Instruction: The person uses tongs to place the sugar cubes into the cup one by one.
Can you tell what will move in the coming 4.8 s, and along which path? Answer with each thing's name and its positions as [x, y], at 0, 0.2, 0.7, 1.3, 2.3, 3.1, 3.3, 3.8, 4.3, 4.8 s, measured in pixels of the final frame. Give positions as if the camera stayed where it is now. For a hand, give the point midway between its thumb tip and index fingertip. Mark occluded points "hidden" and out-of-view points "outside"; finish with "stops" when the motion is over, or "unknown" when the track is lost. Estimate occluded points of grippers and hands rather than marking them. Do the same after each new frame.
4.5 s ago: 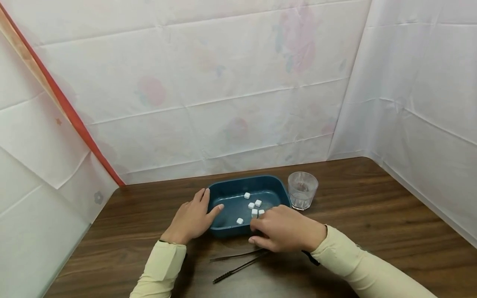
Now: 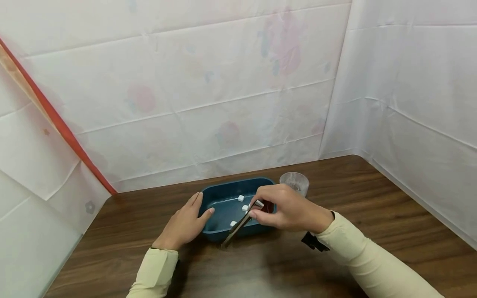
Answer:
metal tongs: [243, 221] [243, 216] [247, 207] [253, 201] [254, 202] [255, 201] stops
right hand: [245, 214] [246, 208] [248, 197] [251, 192] [250, 195] [250, 197] [252, 197] stops

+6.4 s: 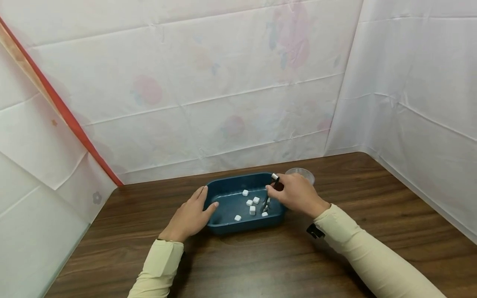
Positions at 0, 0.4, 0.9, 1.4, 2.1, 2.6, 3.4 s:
metal tongs: [270, 194] [270, 195] [270, 196] [270, 196] [271, 191] [275, 186] [276, 184]
white sugar cube: [266, 207] [267, 207] [266, 207] [268, 208] [267, 201] [268, 196] [268, 195]
right hand: [266, 191] [266, 193] [265, 195] [266, 195] [269, 190] [274, 186] [275, 184]

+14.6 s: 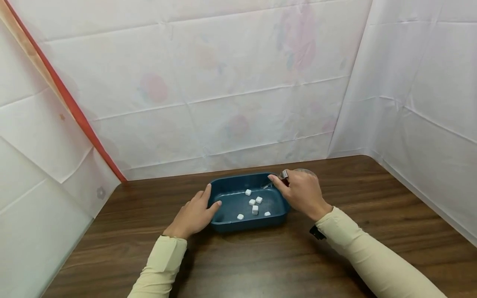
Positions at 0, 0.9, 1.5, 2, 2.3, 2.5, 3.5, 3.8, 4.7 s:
metal tongs: [279, 180] [273, 184] [268, 190] [267, 192] stops
right hand: [274, 185] [270, 189] [266, 192] [265, 195] stops

